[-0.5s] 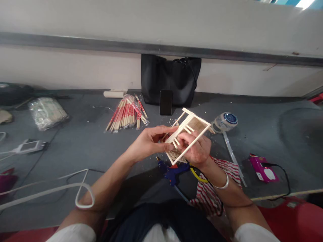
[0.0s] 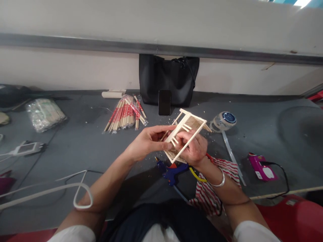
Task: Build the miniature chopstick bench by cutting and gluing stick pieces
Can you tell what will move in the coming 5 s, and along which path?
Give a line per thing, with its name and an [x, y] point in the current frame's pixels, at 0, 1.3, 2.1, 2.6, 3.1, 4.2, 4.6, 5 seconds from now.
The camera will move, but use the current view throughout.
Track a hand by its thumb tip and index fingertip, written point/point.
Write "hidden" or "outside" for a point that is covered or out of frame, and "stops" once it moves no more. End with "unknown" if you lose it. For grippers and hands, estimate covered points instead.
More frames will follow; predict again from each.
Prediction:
miniature chopstick bench: [184, 134] [173, 126] [164, 133] [164, 131] [163, 131] [170, 136] [172, 138] [174, 137]
left hand: [174, 147]/[177, 128] [158, 130]/[163, 119] [154, 128]/[155, 128] [148, 111]/[155, 119] [158, 129]/[160, 125] [155, 123]/[161, 120] [163, 131]/[166, 128] [170, 135]/[173, 130]
right hand: [177, 136]/[176, 138] [212, 127]/[209, 132] [177, 130]/[175, 127] [176, 130]/[177, 129] [174, 130]/[176, 131] [182, 122]/[177, 122] [181, 121]/[176, 119] [182, 119]/[180, 112]

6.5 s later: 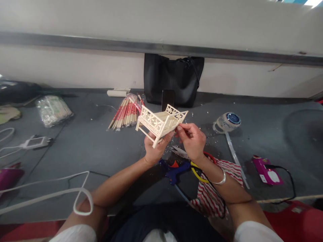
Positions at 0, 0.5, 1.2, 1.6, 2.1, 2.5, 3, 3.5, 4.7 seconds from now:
miniature chopstick bench: [161, 123] [161, 125] [162, 122] [161, 119] [166, 123] [163, 122] [160, 117] [156, 115] [152, 112]
left hand: [174, 133]/[173, 128] [174, 136]/[172, 131] [169, 128]/[165, 127] [160, 119]/[155, 122] [168, 126]/[162, 126] [161, 121]/[153, 124] [151, 115]/[149, 115] [149, 114]/[146, 116] [145, 112]/[141, 115]
right hand: [178, 126]/[177, 127] [179, 131]/[178, 133] [182, 136]/[183, 139] [193, 122]/[197, 132] [181, 121]/[182, 124] [184, 124]/[184, 123] [182, 122]/[180, 130] [179, 130]/[180, 137] [159, 197]/[166, 201]

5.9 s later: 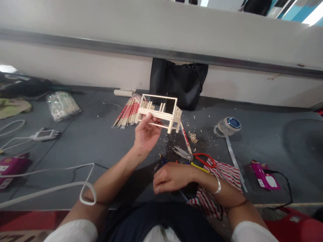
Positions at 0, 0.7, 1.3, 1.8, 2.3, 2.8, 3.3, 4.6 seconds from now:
miniature chopstick bench: [159, 113] [170, 124] [165, 119] [168, 122] [173, 130] [175, 132] [177, 134] [179, 133]
left hand: [153, 112]/[150, 118] [168, 124]/[163, 127] [164, 121]/[157, 123] [169, 125]/[163, 126] [177, 135]/[173, 133] [179, 137]/[175, 136] [179, 139]/[174, 139] [181, 142]/[177, 144]
right hand: [151, 195]/[162, 196] [165, 140]/[165, 142] [179, 150]/[176, 147] [188, 131]/[186, 135] [189, 137]/[181, 130] [185, 151]/[185, 156] [196, 127]/[196, 123] [190, 127]/[188, 126]

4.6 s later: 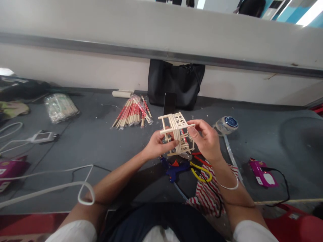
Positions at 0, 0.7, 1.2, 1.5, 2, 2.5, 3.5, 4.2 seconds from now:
miniature chopstick bench: [177, 133] [190, 125] [185, 131] [186, 127] [184, 124] [177, 130] [165, 127] [162, 129]
left hand: [179, 142]/[175, 144] [177, 140]/[174, 136] [174, 132]/[172, 122] [167, 126]/[164, 131] [163, 124]/[166, 122] [159, 129]/[161, 131] [151, 153]/[151, 148] [152, 156]/[158, 146]
right hand: [187, 126]/[186, 126] [193, 125]/[195, 130] [190, 130]/[192, 134] [191, 129]/[193, 133] [187, 129]/[189, 134] [179, 134]/[182, 139] [147, 127]/[147, 127] [168, 175]/[165, 161]

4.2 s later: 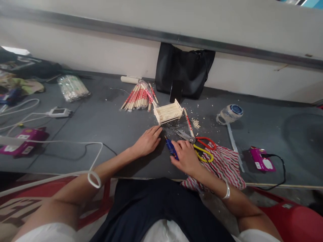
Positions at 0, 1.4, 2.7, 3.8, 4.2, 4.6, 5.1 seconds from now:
blue hot glue gun: [173, 149] [211, 131] [216, 133] stops
scissors with red and yellow handles: [195, 141] [195, 141] [199, 139] [196, 141] [194, 143] [193, 150] [193, 150]
left hand: [157, 138]/[163, 130] [180, 137]/[184, 136] [172, 131]/[180, 121] [180, 136]/[181, 130] [166, 133]/[165, 138] [183, 134]/[182, 126] [168, 145]/[176, 139]
right hand: [171, 155]/[169, 143] [215, 132]/[211, 125] [197, 142]/[197, 137] [195, 143]/[194, 137] [194, 147]/[191, 140] [193, 152]/[189, 146] [194, 151]/[188, 146]

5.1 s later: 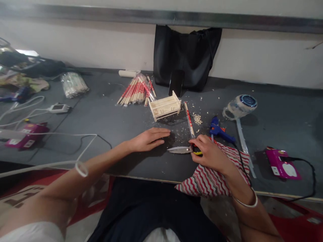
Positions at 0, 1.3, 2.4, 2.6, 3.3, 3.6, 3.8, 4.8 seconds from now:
scissors with red and yellow handles: [191, 149] [192, 151] [192, 142] [191, 141] [192, 142] [192, 143] [192, 142] [189, 150]
left hand: [163, 142]/[173, 136] [157, 175]/[170, 153] [159, 166]/[160, 143] [166, 170]/[158, 142] [128, 193]/[124, 172] [124, 186]/[129, 173] [158, 165]/[159, 148] [175, 149]/[170, 152]
right hand: [194, 151]/[187, 145] [195, 153]/[188, 146] [193, 144]/[192, 136] [193, 143]/[193, 135] [193, 143]/[191, 137] [193, 143]/[191, 138] [193, 143]/[190, 137] [192, 134]/[195, 135]

